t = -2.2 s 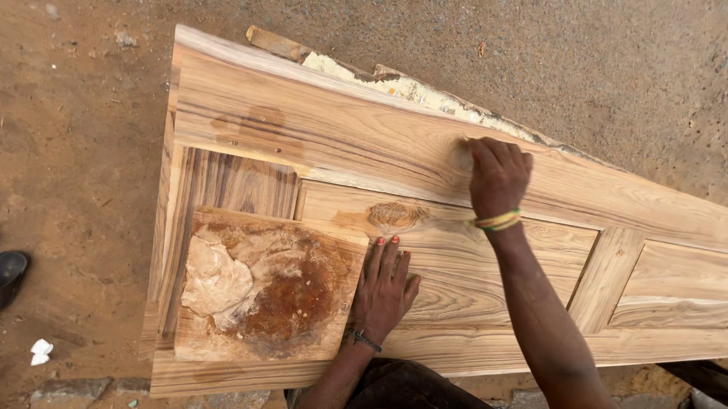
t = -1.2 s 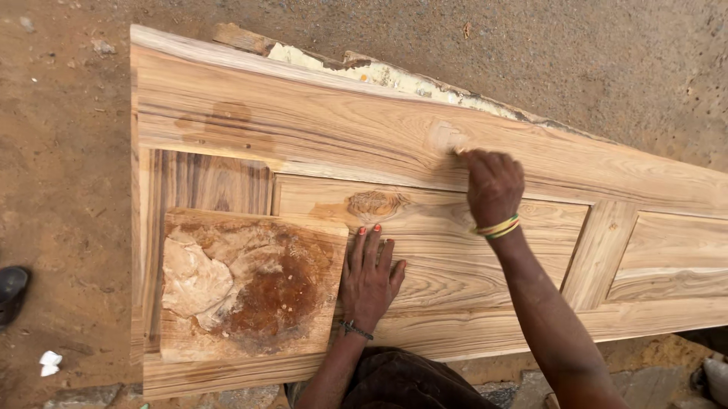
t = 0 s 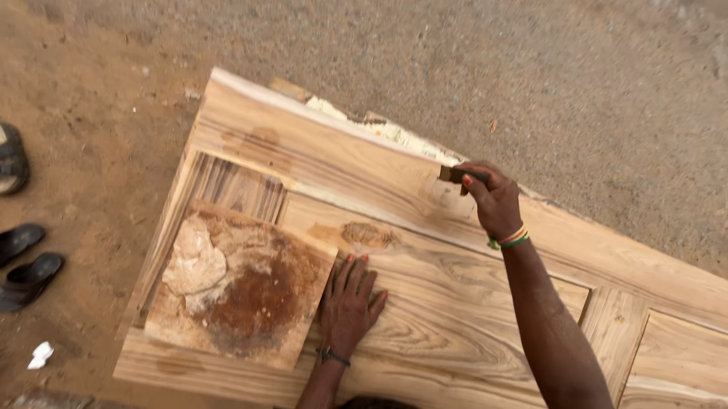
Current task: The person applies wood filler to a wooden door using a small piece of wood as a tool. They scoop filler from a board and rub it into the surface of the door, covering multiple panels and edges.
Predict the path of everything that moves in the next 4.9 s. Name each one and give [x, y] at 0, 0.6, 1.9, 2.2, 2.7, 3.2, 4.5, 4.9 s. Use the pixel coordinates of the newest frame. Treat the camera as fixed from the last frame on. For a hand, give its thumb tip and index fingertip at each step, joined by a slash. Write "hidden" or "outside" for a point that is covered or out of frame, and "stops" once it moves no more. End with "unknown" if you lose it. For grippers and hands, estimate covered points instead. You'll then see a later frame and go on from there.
small flat filler scraper: [455, 175] [465, 145] [441, 170] [429, 170] [489, 206] [423, 157] [528, 220] [577, 317]
left hand: [386, 293]/[373, 273] [386, 293]/[373, 272] [390, 290]/[377, 269] [393, 291]/[380, 271] [395, 291]/[380, 269] [396, 293]/[381, 270] [401, 295]/[381, 273] [400, 300]/[380, 272]
right hand: [467, 180]/[460, 172] [472, 152]/[465, 143] [452, 171]/[439, 167] [443, 175]/[428, 173] [503, 214]/[483, 212] [433, 154]/[423, 159] [541, 226]/[534, 216] [585, 328]/[584, 317]

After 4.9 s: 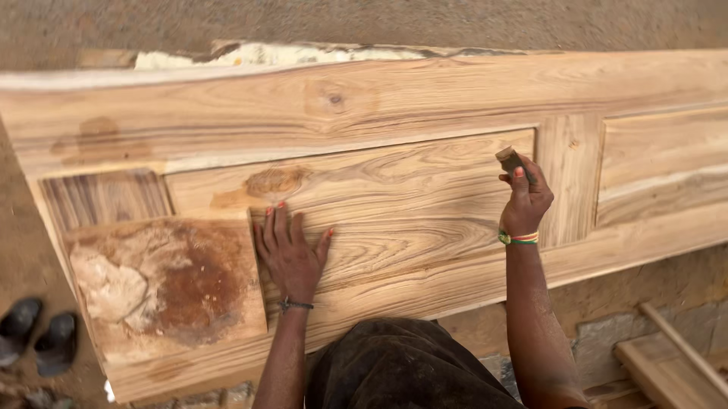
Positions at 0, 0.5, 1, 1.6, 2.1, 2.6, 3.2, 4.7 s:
small flat filler scraper: [510, 160] [461, 156] [454, 160] [470, 146] [412, 159] [456, 158] [475, 143] [431, 147]
left hand: [331, 229]/[300, 213] [331, 234]/[303, 216] [327, 236]/[300, 217] [318, 229]/[294, 213] [314, 232]/[291, 218] [324, 225]/[301, 213] [322, 225]/[298, 213] [318, 220]/[295, 208]
right hand: [519, 168]/[517, 156] [465, 166]/[464, 151] [457, 175]/[453, 153] [470, 153]/[468, 142] [419, 166]/[417, 154] [458, 164]/[452, 145] [478, 152]/[479, 143] [433, 150]/[432, 140]

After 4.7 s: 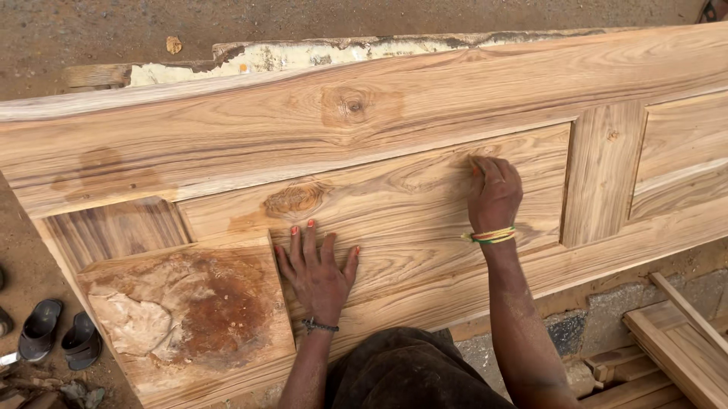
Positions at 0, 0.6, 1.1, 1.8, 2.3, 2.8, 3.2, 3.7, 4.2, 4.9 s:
small flat filler scraper: [474, 165] [451, 164] [507, 202] [545, 213] [504, 239] [510, 246] [469, 259] [480, 236] [493, 254] [502, 259]
left hand: [356, 246]/[331, 234] [355, 250]/[330, 237] [358, 256]/[319, 235] [351, 259]/[302, 239] [404, 303]/[367, 260] [375, 352]/[346, 300] [364, 349]/[345, 302] [359, 344]/[340, 303] [360, 340]/[342, 302] [371, 332]/[349, 300]
right hand: [477, 168]/[475, 157] [454, 166]/[452, 160] [512, 204]/[506, 195] [552, 219]/[545, 207] [515, 244]/[507, 231] [510, 257]/[512, 244] [477, 274]/[475, 261] [485, 245]/[485, 231] [494, 260]/[489, 249] [497, 264]/[502, 253]

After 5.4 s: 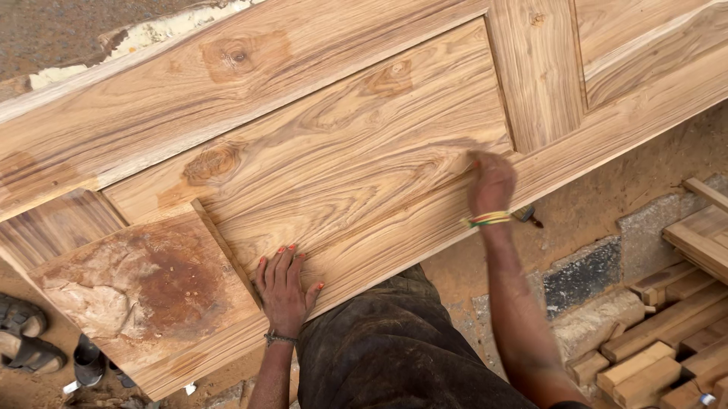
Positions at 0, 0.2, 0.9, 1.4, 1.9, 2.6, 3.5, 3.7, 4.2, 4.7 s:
small flat filler scraper: [473, 158] [440, 179] [430, 154] [443, 144] [432, 149] [430, 152] [444, 135] [456, 143] [435, 129] [434, 84]
left hand: [323, 280]/[301, 255] [320, 282]/[300, 254] [323, 279]/[302, 256] [322, 275]/[300, 252] [319, 274]/[298, 250] [332, 259]/[306, 245] [338, 254]/[308, 244] [344, 254]/[316, 244] [343, 251]/[314, 240] [340, 248]/[312, 239]
right hand: [477, 158]/[472, 153] [441, 182]/[440, 176] [437, 155]/[431, 143] [447, 147]/[445, 138] [437, 149]/[429, 138] [445, 152]/[426, 149] [455, 145]/[438, 135] [469, 143]/[455, 134] [444, 134]/[433, 125] [449, 78]/[433, 77]

